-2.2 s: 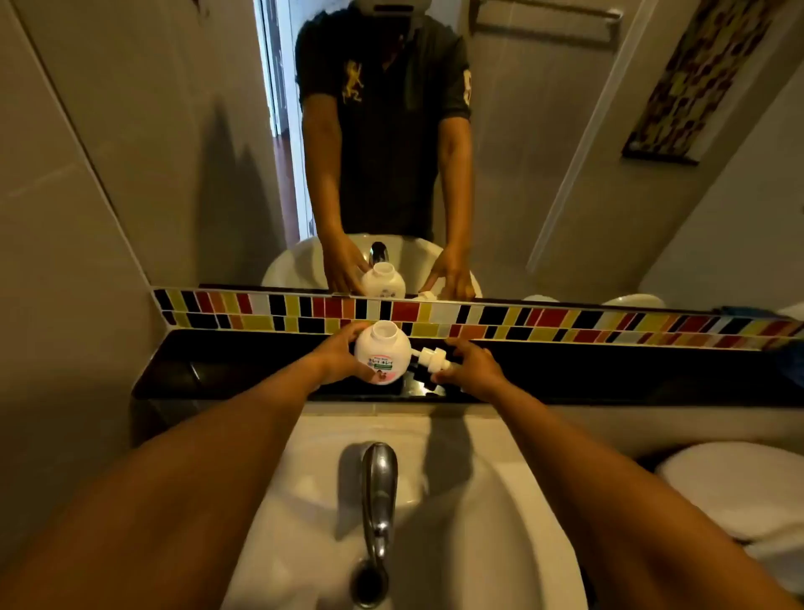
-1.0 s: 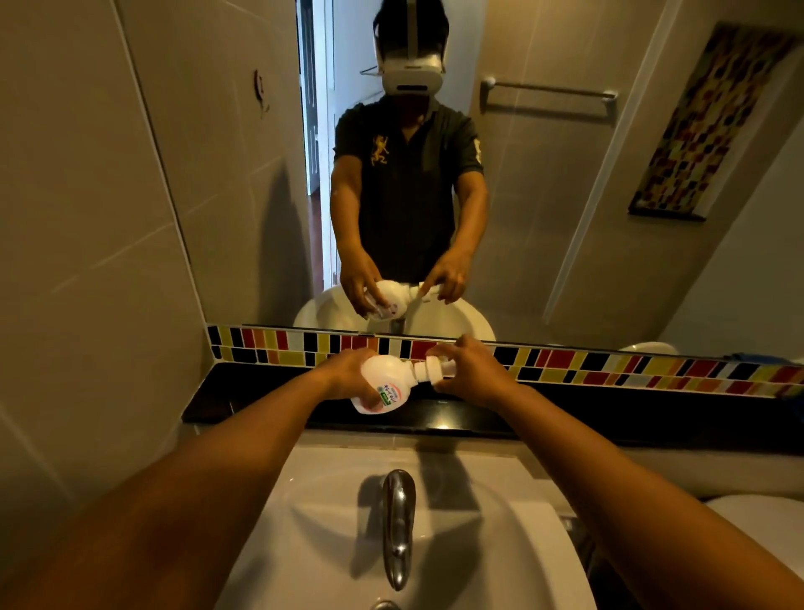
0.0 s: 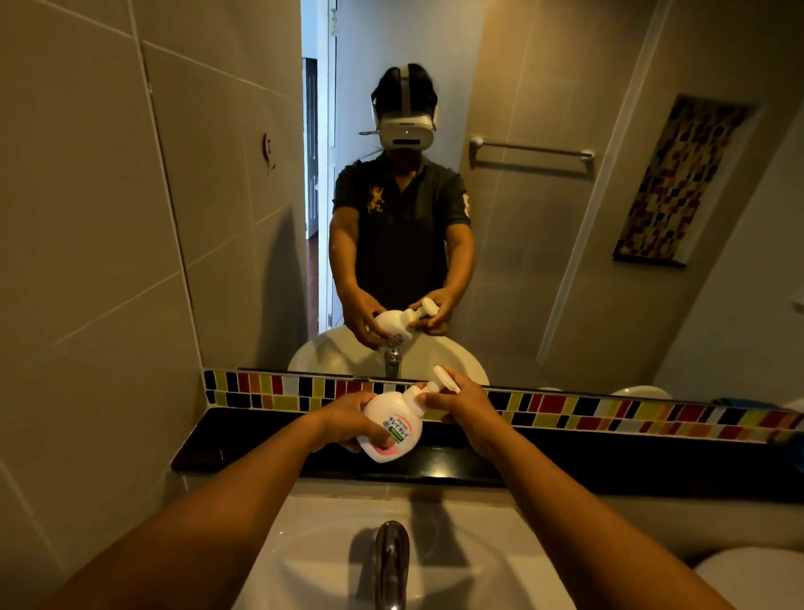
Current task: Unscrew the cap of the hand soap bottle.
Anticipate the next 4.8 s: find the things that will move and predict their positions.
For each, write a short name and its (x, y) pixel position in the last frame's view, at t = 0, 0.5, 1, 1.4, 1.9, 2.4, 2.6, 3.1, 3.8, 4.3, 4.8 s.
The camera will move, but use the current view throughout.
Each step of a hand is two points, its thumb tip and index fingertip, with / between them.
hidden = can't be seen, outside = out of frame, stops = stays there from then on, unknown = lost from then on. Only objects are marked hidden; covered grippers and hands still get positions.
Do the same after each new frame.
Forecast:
white pump cap: (432, 387) (427, 382) (427, 371) (433, 369) (432, 368) (432, 367) (437, 372) stops
left hand: (389, 442)/(389, 412) (387, 440)/(387, 416) (391, 434)/(392, 416) (398, 426)/(395, 406) (397, 427)/(394, 403) (397, 426)/(395, 399) stops
right hand: (418, 397)/(431, 373) (412, 399)/(422, 360) (416, 391)/(416, 379) (416, 370)/(416, 382) (414, 380)/(415, 390) (419, 386)/(416, 384) (420, 381)/(417, 394) (417, 379)/(416, 387) (420, 388)/(419, 391) (419, 385)/(419, 390) (417, 379)/(417, 389)

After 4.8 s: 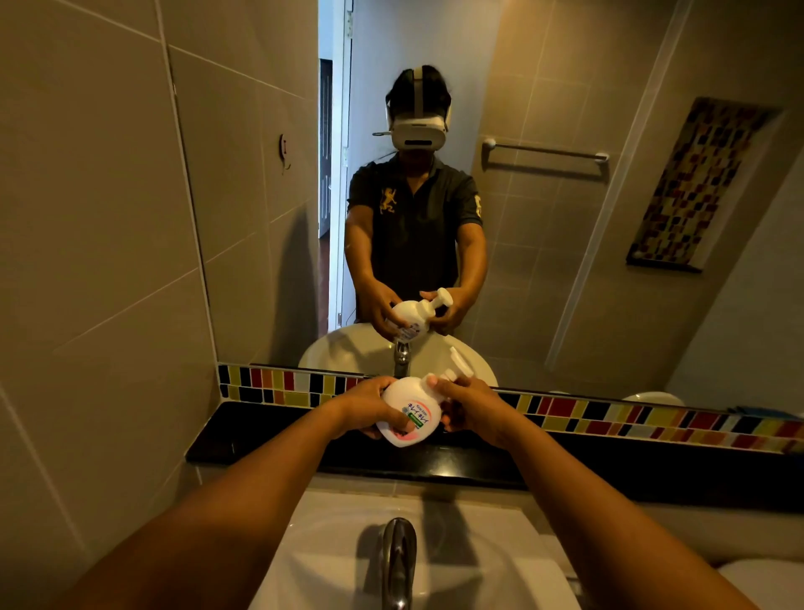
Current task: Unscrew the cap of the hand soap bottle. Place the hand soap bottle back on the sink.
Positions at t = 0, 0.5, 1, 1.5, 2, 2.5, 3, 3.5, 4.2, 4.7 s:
white pump cap: (450, 371) (446, 367) (447, 366) (455, 363) (457, 358) (460, 362) (441, 372) (439, 378) (436, 373) (435, 382)
left hand: (410, 426)/(406, 394) (409, 421)/(405, 389) (412, 420)/(408, 390) (417, 417)/(417, 403) (424, 416)/(418, 391) (431, 424)/(420, 390) (416, 429)/(404, 401) (418, 435)/(403, 404) (418, 432)/(407, 406) (425, 436)/(417, 410)
right hand: (428, 378)/(427, 388) (427, 381)/(426, 381) (427, 384)/(428, 382) (428, 368)/(433, 378) (426, 366)/(432, 372) (427, 368)/(437, 366) (446, 350)/(440, 365) (445, 357)/(440, 369) (432, 416)/(437, 395) (431, 434)/(432, 410)

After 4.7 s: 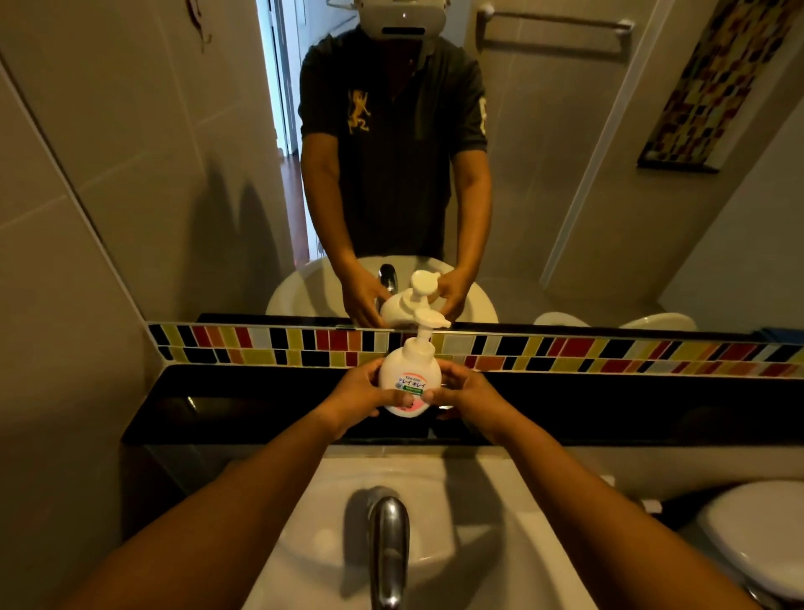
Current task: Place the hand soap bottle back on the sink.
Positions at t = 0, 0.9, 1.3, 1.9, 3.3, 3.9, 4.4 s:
white pump cap: (426, 331) (411, 328) stops
left hand: (416, 398)/(405, 364) (401, 392)/(390, 358) (400, 392)/(392, 360) (400, 392)/(392, 364) (401, 393)/(393, 360) stops
right hand: (423, 395)/(423, 363) (423, 344)/(429, 309) (409, 331)/(413, 304) (400, 334)/(409, 308) (414, 333)/(410, 313) stops

